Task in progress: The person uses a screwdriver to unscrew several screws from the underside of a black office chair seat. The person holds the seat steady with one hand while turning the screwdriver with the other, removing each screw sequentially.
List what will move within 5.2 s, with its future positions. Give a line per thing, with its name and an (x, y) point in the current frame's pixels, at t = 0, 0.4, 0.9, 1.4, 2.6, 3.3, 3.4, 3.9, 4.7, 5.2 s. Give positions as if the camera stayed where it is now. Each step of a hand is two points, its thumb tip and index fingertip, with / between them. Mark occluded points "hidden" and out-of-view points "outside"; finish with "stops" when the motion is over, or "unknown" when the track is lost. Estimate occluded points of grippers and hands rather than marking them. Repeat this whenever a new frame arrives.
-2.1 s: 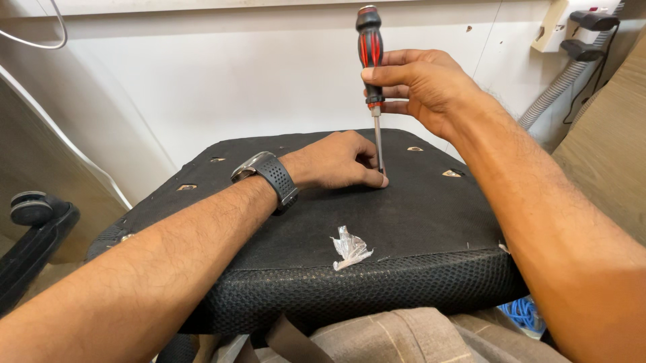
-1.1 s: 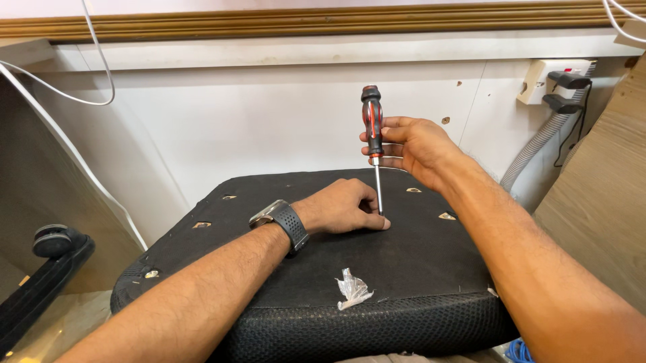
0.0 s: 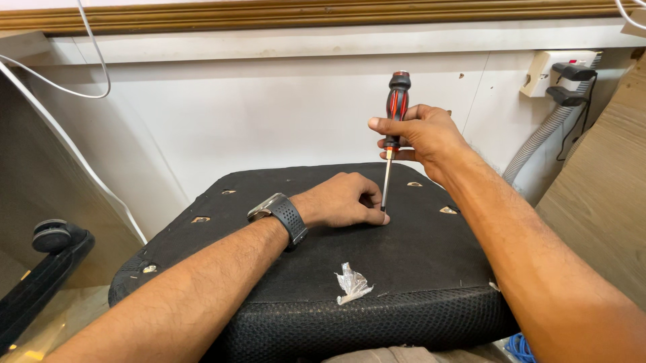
right hand: (378, 123)/(394, 122) (389, 115)/(381, 118) (390, 109)/(383, 118) (381, 113)/(388, 122) (383, 115)/(385, 122) (382, 112)/(381, 121) (390, 110)/(382, 118) (376, 125)/(387, 124) (385, 112)/(385, 119) (374, 127)/(389, 121)

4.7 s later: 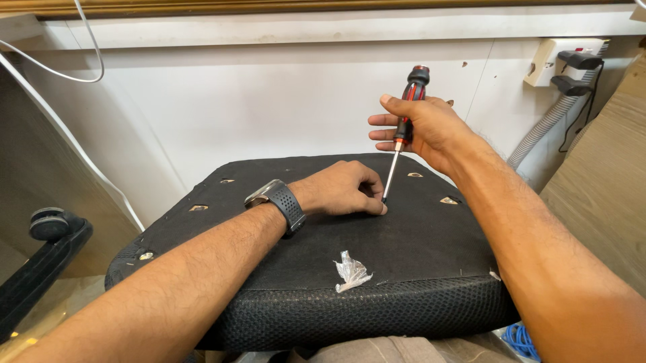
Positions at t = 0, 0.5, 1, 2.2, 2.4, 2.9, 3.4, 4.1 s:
red and black screwdriver: (403, 132) (391, 129) (388, 127) (399, 130) (398, 133) (393, 131) stops
right hand: (388, 99)/(388, 107) (377, 114)/(392, 109) (381, 109)/(385, 105) (381, 117)/(393, 110) (390, 103)/(389, 105) (391, 105)/(386, 105) (388, 110)/(382, 108) (374, 122)/(387, 118)

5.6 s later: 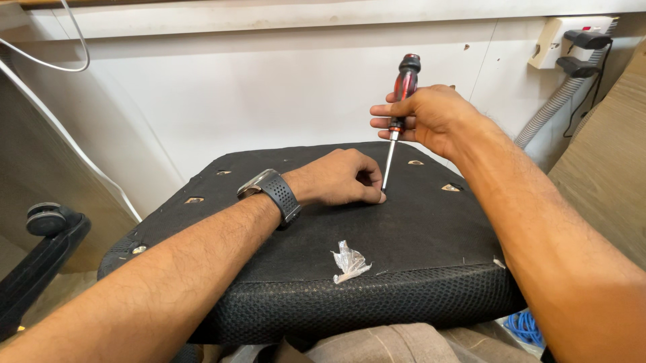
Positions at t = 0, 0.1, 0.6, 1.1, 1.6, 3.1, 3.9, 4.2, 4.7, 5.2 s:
red and black screwdriver: (397, 123) (394, 120) (397, 125) (396, 122) (396, 122) (398, 122) (387, 120) (386, 118) (395, 119) (379, 119)
right hand: (391, 103)/(389, 100) (381, 108)/(394, 106) (392, 105)/(391, 101) (390, 99)/(387, 103) (381, 101)/(382, 108) (389, 101)/(386, 100) (383, 98)/(380, 103) (372, 105)/(386, 103) (376, 93)/(377, 101) (370, 108)/(375, 105)

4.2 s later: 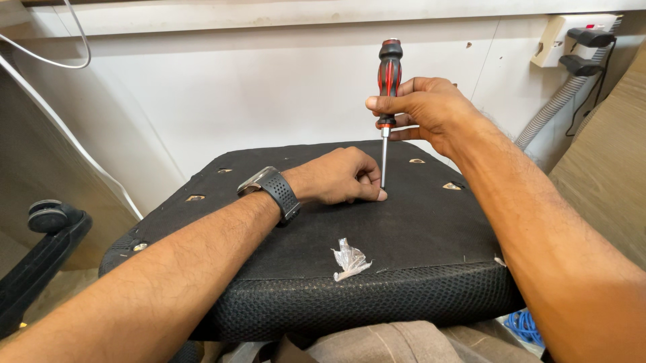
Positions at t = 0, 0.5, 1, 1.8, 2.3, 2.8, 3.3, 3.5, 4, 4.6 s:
red and black screwdriver: (387, 116) (396, 117) (380, 117) (380, 110) (357, 106) (362, 119) (369, 124) (368, 122) (373, 125) (364, 124)
left hand: (385, 198)/(371, 197) (385, 199)/(371, 198) (385, 199)/(371, 198) (378, 186)/(367, 187) (338, 162)/(327, 169) (330, 171)/(329, 168) (331, 173)/(331, 176) (330, 174)/(332, 174) (329, 176)/(328, 175) (329, 176)/(326, 174)
right hand: (373, 103)/(387, 101) (377, 91)/(378, 99) (370, 105)/(376, 102) (377, 91)/(372, 91) (356, 89)/(355, 94) (361, 105)/(363, 102) (371, 109)/(369, 108) (366, 110)/(377, 111) (366, 110)/(375, 112) (365, 111)/(371, 106)

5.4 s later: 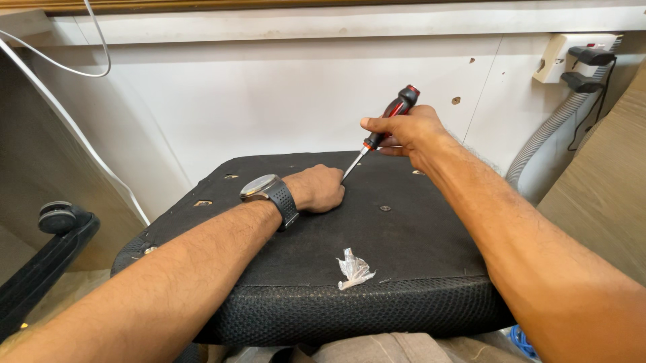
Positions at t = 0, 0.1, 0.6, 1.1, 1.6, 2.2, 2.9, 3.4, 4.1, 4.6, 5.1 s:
left hand: (338, 189)/(334, 187) (339, 189)/(333, 188) (342, 190)/(334, 188) (309, 115)/(310, 115) (348, 191)/(339, 185) (336, 188)/(338, 183) (335, 188)/(335, 186) stops
right hand: (372, 127)/(383, 127) (365, 126)/(374, 123) (368, 127)/(375, 122) (385, 122)/(384, 116) (377, 119)/(382, 120) (373, 123)/(385, 122) (371, 126)/(383, 122) (369, 124)/(372, 115) (368, 128)/(370, 121) (366, 126)/(373, 126) (369, 127)/(373, 120)

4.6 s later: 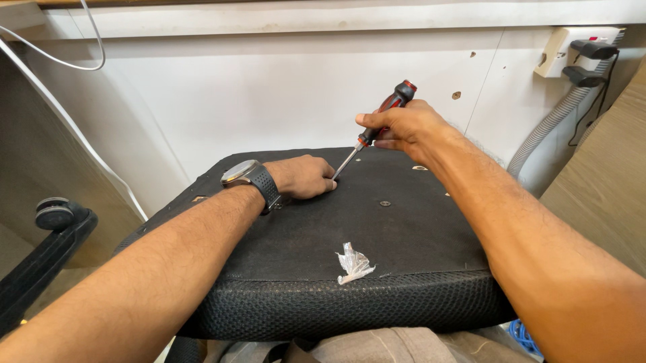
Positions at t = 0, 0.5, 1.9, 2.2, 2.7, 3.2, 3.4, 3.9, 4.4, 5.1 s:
red and black screwdriver: (370, 132) (366, 132) (316, 110) (328, 118) (372, 131) (376, 131) (381, 133) (379, 130) (372, 129) (373, 131)
left hand: (334, 184)/(332, 181) (334, 185)/(332, 184) (318, 142)/(317, 141) (325, 149)/(327, 147) (352, 169)/(351, 164) (349, 183)/(344, 182) (346, 185)/(344, 184) (345, 184)/(342, 183) stops
right hand: (364, 121)/(372, 121) (367, 122)/(372, 115) (424, 68)/(383, 95) (345, 115)/(345, 123) (373, 104)/(374, 113) (381, 109)/(384, 112) (381, 110)/(390, 113) (373, 105)/(380, 106) (375, 108)/(375, 104) (368, 110)/(376, 107)

